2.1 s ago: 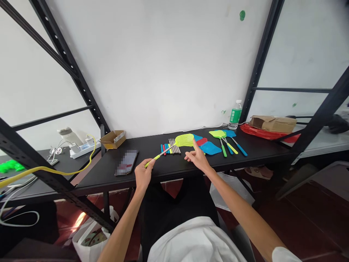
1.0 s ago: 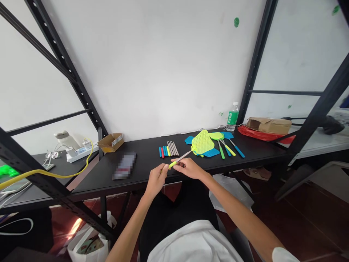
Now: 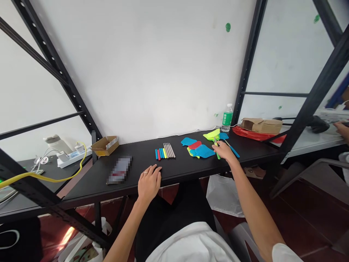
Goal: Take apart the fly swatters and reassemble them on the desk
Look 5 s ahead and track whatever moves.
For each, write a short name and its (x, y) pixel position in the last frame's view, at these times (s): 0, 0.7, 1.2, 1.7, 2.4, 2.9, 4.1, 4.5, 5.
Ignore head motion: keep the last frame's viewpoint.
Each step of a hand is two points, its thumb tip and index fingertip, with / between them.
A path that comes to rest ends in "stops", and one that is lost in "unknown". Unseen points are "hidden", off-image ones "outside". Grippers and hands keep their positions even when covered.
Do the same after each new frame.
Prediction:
metal rod: (172, 150) (172, 150) (172, 150) (172, 150) (178, 155) (182, 149) (187, 152) (184, 152) (182, 155)
blue swatter handle: (156, 154) (156, 154) (156, 154) (156, 154) (156, 154) (156, 154) (154, 161) (158, 166) (162, 168)
left hand: (159, 174)/(162, 168) (159, 174)/(162, 167) (159, 174)/(162, 167) (159, 173)/(162, 167) (159, 174)/(162, 168) (160, 161)/(158, 156) (152, 166)/(151, 167) (153, 171)/(154, 170) (156, 172)/(158, 170)
right hand: (213, 145)/(215, 142) (206, 147)/(208, 143) (182, 160)/(180, 154) (176, 166)/(173, 161) (181, 160)/(182, 158) (185, 152)/(188, 160) (186, 152)/(186, 152) (188, 147)/(184, 151) (185, 150)/(181, 155)

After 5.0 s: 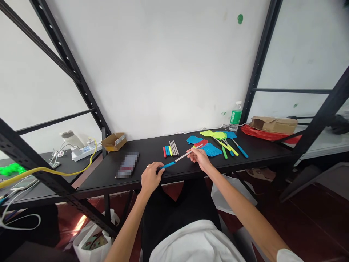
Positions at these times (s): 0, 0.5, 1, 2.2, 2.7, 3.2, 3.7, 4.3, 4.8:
metal rod: (188, 153) (187, 154) (186, 154) (183, 154) (183, 156) (181, 158) (177, 157) stops
blue swatter handle: (168, 165) (168, 164) (168, 163) (166, 162) (166, 163) (165, 164) (160, 167) stops
right hand: (192, 148)/(187, 152) (191, 148)/(187, 153) (190, 150)/(185, 153) (190, 150)/(187, 152) (187, 154)/(187, 159) (185, 155)/(186, 162) (186, 153)/(183, 155) (185, 155)/(185, 157) (189, 151)/(188, 149)

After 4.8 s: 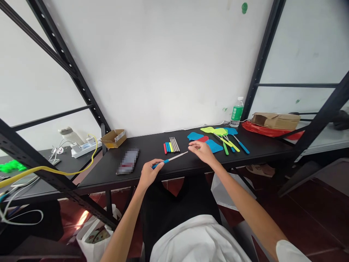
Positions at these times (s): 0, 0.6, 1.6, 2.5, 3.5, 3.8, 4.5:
metal rod: (178, 156) (178, 157) (177, 156) (176, 153) (174, 153) (171, 154) (170, 155)
blue swatter handle: (160, 163) (161, 164) (160, 163) (158, 163) (156, 163) (152, 161) (151, 163)
blue swatter head: (214, 147) (206, 145) (197, 142) (194, 144) (190, 146) stops
left hand: (163, 163)/(164, 163) (163, 163)/(164, 163) (162, 162)/(163, 163) (161, 161)/(163, 162) (160, 161)/(161, 162) (156, 160)/(154, 158) (154, 159)/(152, 161)
right hand: (190, 147)/(189, 146) (205, 149)/(210, 139) (193, 150)/(201, 134) (190, 152)/(199, 136) (187, 151)/(192, 141) (185, 153)/(193, 140) (183, 155)/(195, 140)

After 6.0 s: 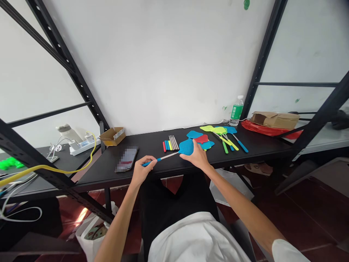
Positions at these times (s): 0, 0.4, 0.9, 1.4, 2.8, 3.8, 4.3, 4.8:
metal rod: (170, 155) (169, 155) (170, 153) (173, 150) hidden (212, 136) stops
blue swatter handle: (152, 162) (152, 161) (153, 160) (158, 160) hidden (219, 145) stops
blue swatter head: (187, 147) (187, 147) (189, 145) (193, 138) (227, 128) (205, 129) stops
left hand: (156, 161)/(156, 162) (157, 161)/(156, 161) (157, 162)/(154, 160) (160, 160)/(159, 162) (169, 164)/(171, 166) stops
right hand: (181, 155)/(193, 139) (181, 155)/(193, 139) (192, 142)/(195, 135) (182, 146)/(178, 146) (216, 140)/(220, 133) (186, 152)/(184, 146) (180, 149)/(180, 151) (184, 147)/(186, 150)

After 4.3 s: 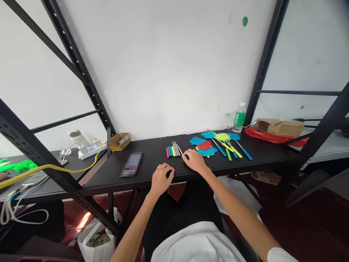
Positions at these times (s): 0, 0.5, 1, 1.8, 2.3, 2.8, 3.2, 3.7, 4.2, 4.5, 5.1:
metal rod: (179, 148) (184, 150) (192, 141) (198, 145) (196, 149) (191, 155) (190, 155) (189, 156) (188, 155) (187, 154) (185, 154)
red swatter handle: (167, 152) (167, 152) (167, 152) (168, 150) (168, 160) (169, 163) (169, 165) (170, 165) (171, 165) (168, 163) (166, 161)
left hand: (172, 171)/(175, 172) (173, 170)/(175, 172) (172, 170)/(175, 172) (172, 161)/(171, 154) (165, 165)/(165, 165) (162, 167)/(167, 165) (163, 168)/(167, 165) (164, 168)/(168, 165) (165, 167)/(167, 163) (161, 161)/(164, 160) (160, 162)/(159, 158)
right hand: (183, 155)/(184, 157) (188, 153)/(189, 156) (195, 146)/(193, 146) (192, 149)/(192, 150) (192, 148)/(189, 148) (191, 152)/(191, 153) (195, 149)/(192, 152) (194, 149)/(191, 152) (193, 150)/(191, 151) (197, 147)/(192, 149) (192, 150)/(191, 149)

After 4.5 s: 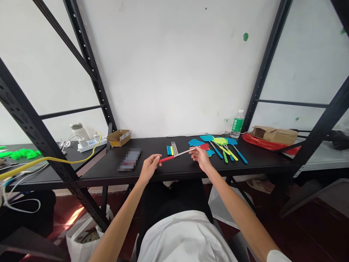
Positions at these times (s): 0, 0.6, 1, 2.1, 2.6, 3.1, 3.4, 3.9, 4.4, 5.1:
metal rod: (185, 152) (183, 152) (183, 153) (176, 158) (178, 158) (178, 158) (179, 158) (178, 158) (175, 153) (175, 154)
red swatter head: (203, 147) (203, 147) (203, 147) (203, 147) (203, 147) (200, 149) (198, 150) (197, 147) (193, 154) (195, 151)
left hand: (160, 157)/(162, 156) (159, 157)/(158, 154) (161, 160)/(160, 158) (166, 163)/(167, 163) (166, 163)/(167, 163) (167, 163)/(167, 164) (167, 163)/(167, 164) (167, 163)/(167, 164) (164, 160)/(165, 161) (164, 161)/(165, 161)
right hand: (195, 146)/(190, 149) (190, 150)/(190, 149) (190, 150)/(187, 149) (185, 154)/(182, 157) (196, 154)/(200, 153) (197, 154)/(200, 151) (197, 154)/(199, 150) (205, 142)/(202, 142) (194, 146)/(193, 146) (199, 153)/(197, 146)

